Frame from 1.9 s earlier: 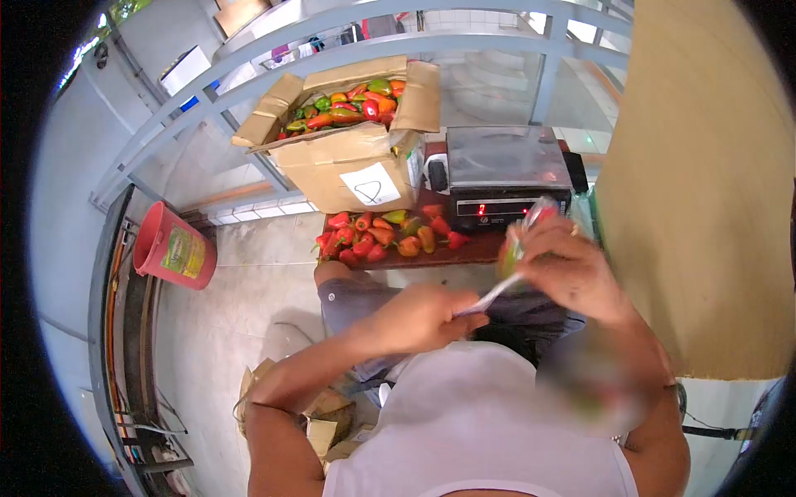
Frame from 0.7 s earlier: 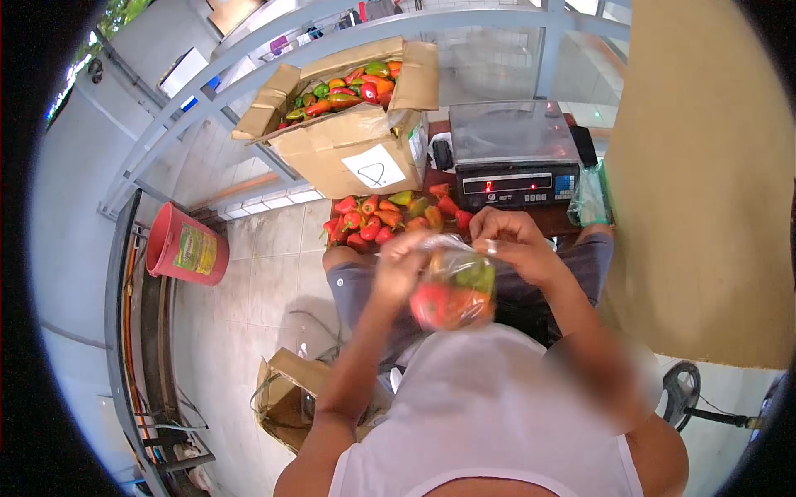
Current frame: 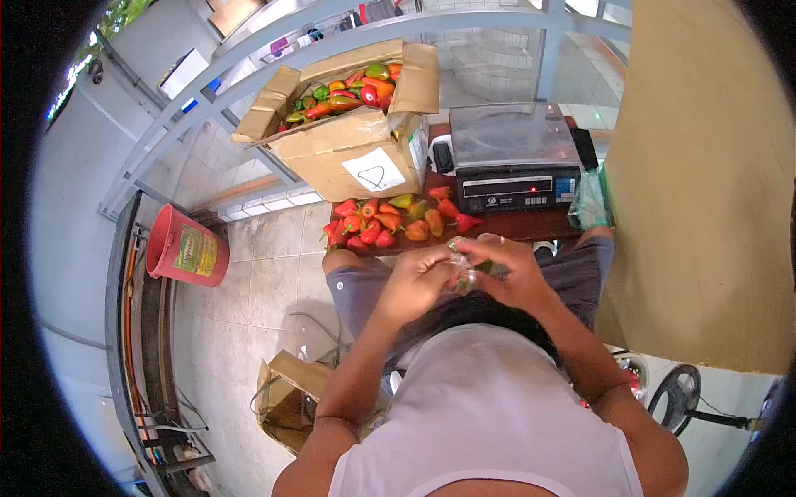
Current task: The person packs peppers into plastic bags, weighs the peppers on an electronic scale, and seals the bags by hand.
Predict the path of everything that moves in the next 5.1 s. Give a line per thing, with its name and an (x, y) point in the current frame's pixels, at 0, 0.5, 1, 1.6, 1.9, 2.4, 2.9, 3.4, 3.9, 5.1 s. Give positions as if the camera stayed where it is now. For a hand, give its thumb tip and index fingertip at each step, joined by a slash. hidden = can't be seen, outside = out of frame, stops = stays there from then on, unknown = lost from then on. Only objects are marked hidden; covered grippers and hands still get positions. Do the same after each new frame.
clear plastic bag of peppers: (465, 273) (486, 253) (484, 242) (504, 274) (614, 319) (613, 389) hidden hidden hidden hidden
clear plastic bag of peppers: hidden hidden hidden hidden hidden hidden hidden hidden (590, 205) (504, 247)
left hand: (451, 268)/(457, 275) (486, 256)/(484, 242) (494, 258)/(495, 248) (511, 288)/(508, 271) (516, 273)/(517, 253) (463, 291)/(464, 282) (447, 299)/(446, 291) (442, 300)/(443, 292) (432, 296)/(432, 287) (445, 283)/(447, 278)
right hand: (469, 275)/(459, 243) (493, 240)/(489, 232) (501, 244)/(500, 239) (516, 283)/(515, 273) (637, 352)/(631, 355) (617, 351)/(618, 348) (583, 209)/(587, 207) (589, 213)/(593, 209) (600, 203)/(601, 205) (550, 217)/(543, 220)

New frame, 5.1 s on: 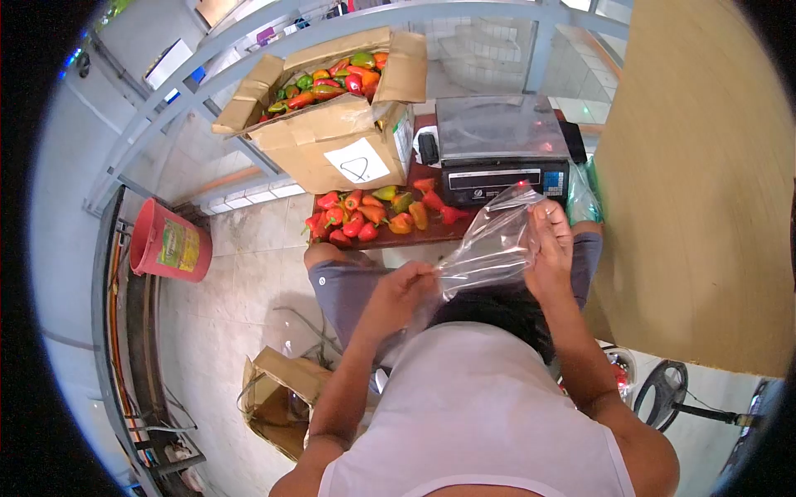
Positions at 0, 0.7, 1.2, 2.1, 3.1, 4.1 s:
clear plastic bag of peppers: (493, 242) (467, 251) (464, 234) (449, 241) (435, 227) (488, 195)
left hand: (431, 280)/(433, 273) (443, 275)/(453, 264) (455, 291)/(450, 290) (457, 288)/(448, 285) (428, 253)/(421, 250) (418, 171)/(430, 146)
right hand: (541, 212)/(534, 215) (495, 262)/(495, 249) (485, 264)/(487, 252) (468, 274)/(476, 269) (479, 256)/(478, 242) (518, 215)/(519, 186)

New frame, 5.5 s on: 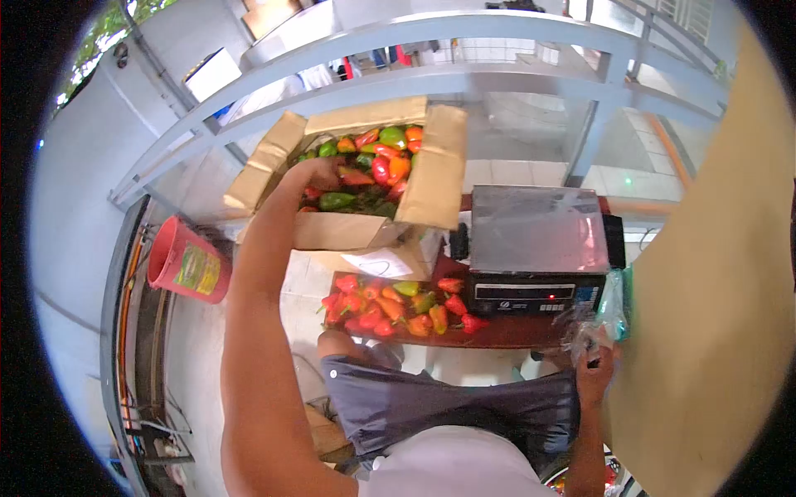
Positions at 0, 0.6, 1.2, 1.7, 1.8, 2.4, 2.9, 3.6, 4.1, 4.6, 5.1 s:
clear plastic bag of peppers: (586, 331) (550, 328) (527, 327) (529, 320) (529, 321) (528, 320) (537, 223) (553, 205) (557, 212) (539, 208) (543, 214)
handful of red-orange peppers: (348, 176) (296, 123) (520, 306) (519, 323) (522, 318) (525, 322) (519, 223) (542, 215) (549, 226) (525, 220) (533, 226)
handful of green peppers: hidden hidden hidden hidden hidden (336, 161) (342, 126) (527, 220) (562, 218) (549, 215) (551, 223)
left hand: (335, 189)/(346, 167) (311, 122)/(310, 104) (530, 321)/(542, 284) (545, 308)/(539, 292) (545, 297)/(538, 287) (331, 168)/(340, 152) (341, 151)/(335, 130) (515, 232)/(513, 204) (567, 200)/(568, 176) (512, 165)/(510, 160) (332, 156)/(334, 150)
right hand: (584, 355)/(599, 337) (550, 351)/(567, 318) (517, 336)/(544, 298) (533, 335)/(552, 307) (534, 336)/(551, 307) (546, 326)/(545, 290) (566, 240)/(574, 202) (565, 182)/(580, 179) (586, 180)/(575, 147) (574, 188)/(570, 158) (564, 166)/(563, 132)

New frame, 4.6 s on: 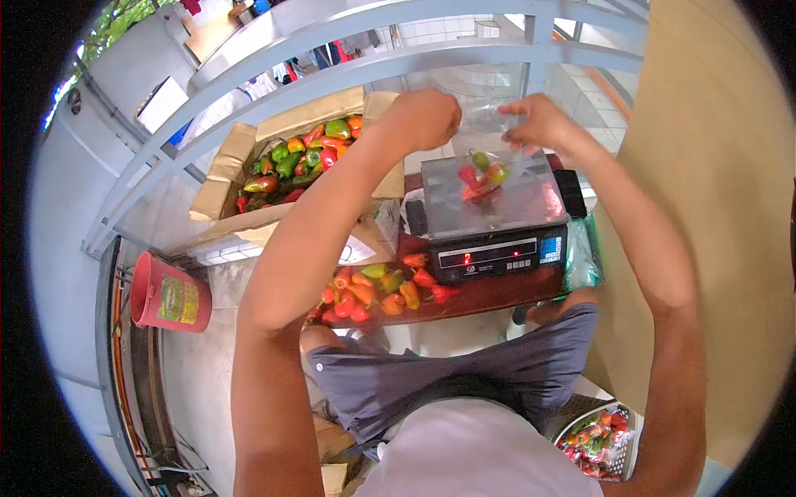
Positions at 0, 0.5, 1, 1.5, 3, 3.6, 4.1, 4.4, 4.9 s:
clear plastic bag of peppers: (483, 168) (486, 172) (484, 163) (477, 195) (487, 174) (482, 197) stops
long yellow-green pepper: hidden hidden hidden hidden hidden hidden hidden (238, 135) (426, 316)
left hand: (445, 129)/(443, 126) (281, 154)/(283, 148) (313, 193)/(318, 182) (301, 181)/(292, 166) (276, 163)/(279, 158) (272, 158)/(280, 145) (266, 160)/(262, 158) (233, 147)/(240, 133) (420, 330)/(423, 308)
right hand: (509, 139)/(502, 115) (494, 121)/(490, 92) (496, 156)/(495, 114) (507, 220)/(505, 178) (512, 140)/(500, 101) (536, 249)/(531, 218) (566, 437)/(579, 416) (554, 342)/(555, 328) (504, 244)/(495, 210)

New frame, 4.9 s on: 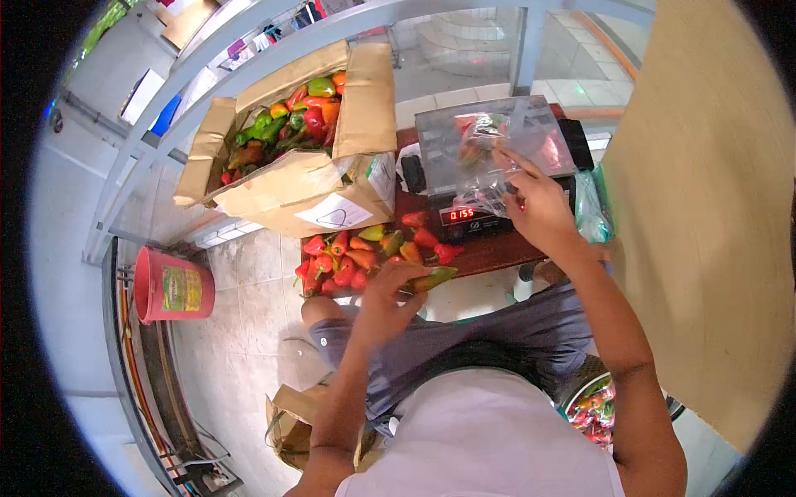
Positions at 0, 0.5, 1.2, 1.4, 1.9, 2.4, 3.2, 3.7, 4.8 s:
clear plastic bag of peppers: (481, 152) (485, 151) (477, 151) (477, 148) (480, 127) (475, 139) (463, 148) (476, 144) (492, 144)
long yellow-green pepper: (430, 280) (350, 210) (238, 159) (238, 159) (238, 159) (238, 159) (301, 171) (392, 191) (501, 158)
left hand: (424, 297)/(427, 272) (331, 246)/(321, 211) (286, 220)/(268, 185) (282, 179)/(281, 150) (507, 157)/(511, 136) (461, 191)/(467, 170) (268, 156)/(265, 146) (371, 213)/(376, 174) (452, 117)/(457, 102)
right hand: (513, 197)/(500, 159) (521, 205)/(509, 171) (521, 218)/(516, 204) (518, 195)/(513, 177) (503, 167)/(477, 135) (478, 208)/(456, 166) (524, 199)/(509, 171) (515, 174)/(496, 132) (521, 100)/(495, 56)

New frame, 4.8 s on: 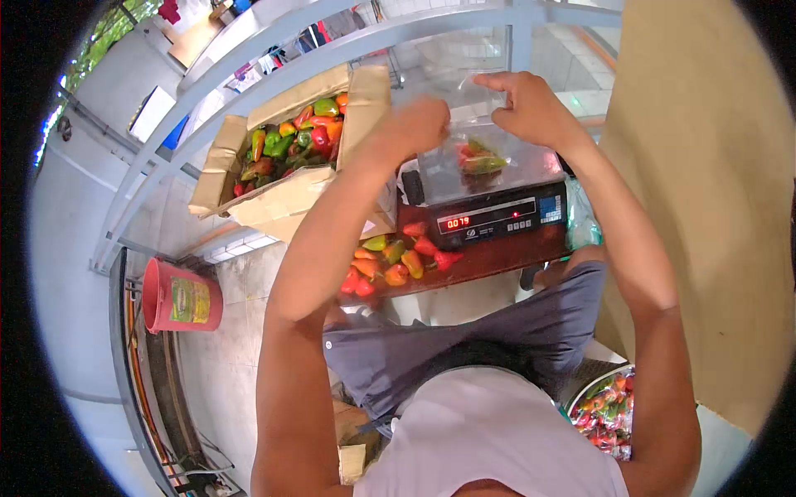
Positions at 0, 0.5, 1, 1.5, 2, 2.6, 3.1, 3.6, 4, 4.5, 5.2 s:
clear plastic bag of peppers: (479, 153) (472, 168) (473, 169) (467, 214) (467, 401) (500, 348) (530, 397) (479, 409) (446, 439) (445, 344) (489, 347)
handful of red-orange peppers: (469, 159) (463, 173) (473, 180) (441, 235) (446, 415) hidden hidden (444, 405) (477, 455) hidden hidden
left hand: (443, 131)/(447, 117) (424, 163)/(427, 152) (461, 186)/(453, 118) (555, 118)/(543, 110) (432, 254)/(423, 251) (439, 380)/(437, 373) (450, 355)/(444, 350) (425, 361)/(432, 349) (426, 362)/(436, 355) (452, 319)/(451, 316) (482, 338)/(474, 324)
right hand: (499, 111)/(474, 74) (497, 182)/(477, 140) (508, 202)/(517, 130) (511, 227)/(486, 131) (463, 376)/(462, 395) (515, 340)/(510, 338) (519, 363)/(524, 362) (478, 384)/(481, 371) (457, 396)/(415, 327) (461, 305)/(455, 295) (485, 334)/(482, 327)

